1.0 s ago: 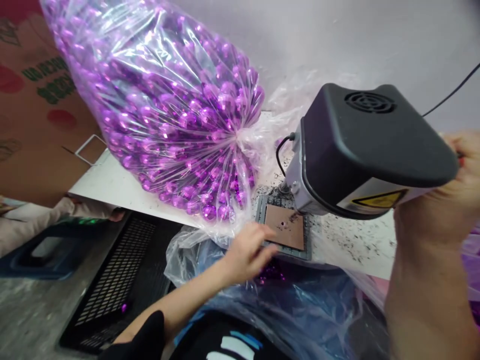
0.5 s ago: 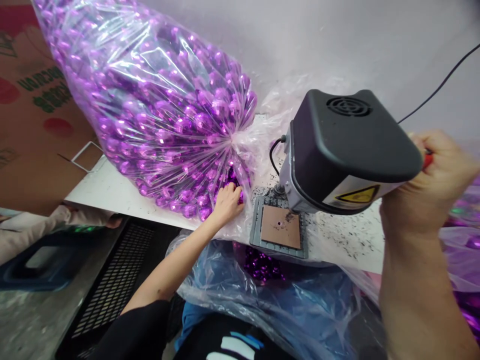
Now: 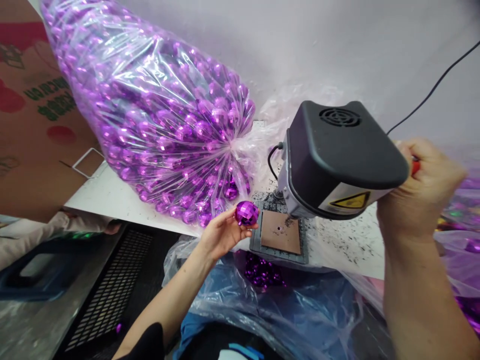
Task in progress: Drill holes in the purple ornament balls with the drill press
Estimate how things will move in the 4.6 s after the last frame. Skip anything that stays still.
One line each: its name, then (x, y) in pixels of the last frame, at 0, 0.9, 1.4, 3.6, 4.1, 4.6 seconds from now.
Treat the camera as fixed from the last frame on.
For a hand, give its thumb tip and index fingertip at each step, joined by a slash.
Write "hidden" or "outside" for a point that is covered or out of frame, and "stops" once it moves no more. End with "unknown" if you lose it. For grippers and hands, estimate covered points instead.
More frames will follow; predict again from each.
purple ornament ball: (247, 213) (273, 219) (281, 225) (280, 229) (281, 228) (284, 225)
drill press lever with red knob: (414, 166) (417, 162) (418, 163) hidden hidden (419, 220)
left hand: (238, 205)/(252, 204) (278, 227)/(273, 211) (284, 233)/(284, 215) (290, 231)/(287, 223) (291, 231)/(287, 221) (291, 230)/(286, 217)
right hand: (385, 146)/(383, 167) (404, 136)/(396, 168) (408, 136)/(396, 167) unknown

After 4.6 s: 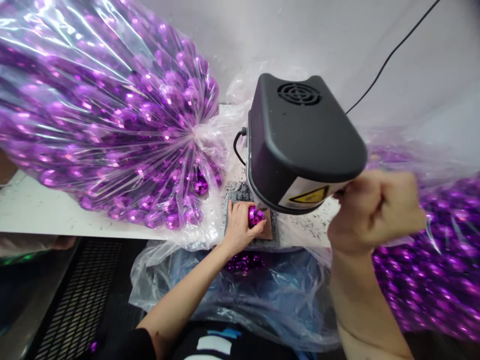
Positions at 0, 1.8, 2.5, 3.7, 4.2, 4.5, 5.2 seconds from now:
purple ornament ball: hidden (207, 224) (193, 208) (254, 215) stops
drill press lever with red knob: (367, 205) hidden (367, 148) (368, 149) (369, 147) (376, 165) (339, 244)
left hand: (262, 219)/(257, 208) (205, 224)/(210, 215) (200, 219)/(194, 195) (260, 224)/(254, 206) (262, 218)/(256, 206) (261, 218)/(256, 208) (262, 221)/(259, 213)
right hand: (353, 186)/(342, 183) (345, 126)/(342, 148) (339, 130)/(338, 150) (359, 117)/(345, 150) (343, 123)/(347, 156) (352, 146)/(343, 167) (315, 228)/(313, 226)

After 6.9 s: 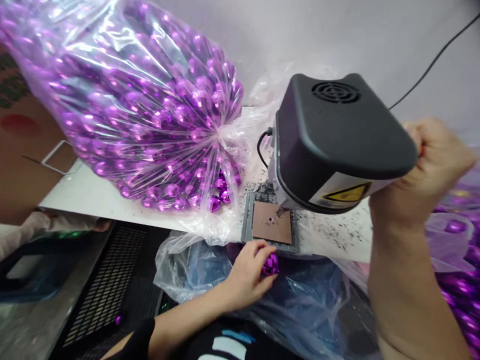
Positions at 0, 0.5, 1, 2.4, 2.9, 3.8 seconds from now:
purple ornament ball: hidden (220, 186) (224, 192) (253, 217) (270, 214) (272, 217)
drill press lever with red knob: (420, 152) (415, 152) (414, 149) (410, 148) (417, 148) (428, 172)
left hand: (274, 270)/(276, 244) (230, 192)/(226, 192) (226, 195)/(229, 188) (256, 214)/(257, 207) (278, 221)/(273, 208) (281, 221)/(276, 208)
right hand: (393, 128)/(401, 162) (395, 126)/(385, 155) (399, 121)/(385, 153) (388, 120)/(385, 152) (413, 114)/(393, 154) (415, 147)/(383, 164)

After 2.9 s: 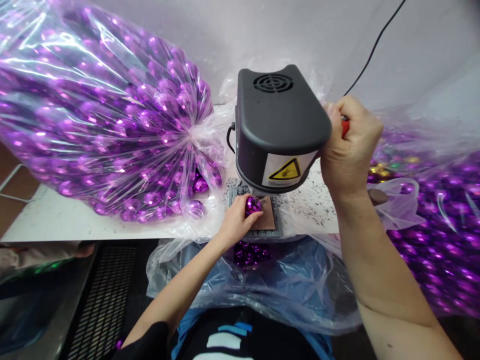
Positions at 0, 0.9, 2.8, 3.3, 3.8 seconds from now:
purple ornament ball: (253, 206) (254, 208) (225, 244) (229, 243) (235, 232)
drill press lever with red knob: (344, 126) (353, 145) hidden hidden hidden
left hand: (260, 211)/(254, 199) (263, 211)/(258, 199) (212, 222)/(233, 230) (237, 249)/(238, 231) (247, 242)/(238, 219)
right hand: (333, 97)/(331, 134) (339, 125)/(325, 143) unknown

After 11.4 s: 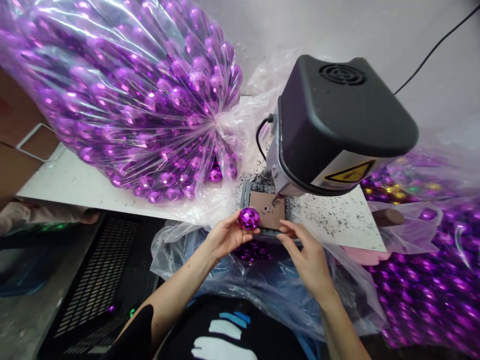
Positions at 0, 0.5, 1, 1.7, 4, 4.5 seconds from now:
purple ornament ball: (249, 219) (255, 208) (267, 205) stops
drill press lever with red knob: (410, 134) (410, 134) (410, 134) (436, 133) hidden (405, 146)
left hand: (243, 210)/(254, 213) (258, 208)/(255, 200) (273, 211)/(268, 197) (277, 211)/(271, 197) (277, 213)/(274, 200) (278, 212)/(271, 197)
right hand: (278, 234)/(278, 221) (321, 220)/(316, 210) (312, 230)/(305, 220) (401, 103)/(381, 119) unknown

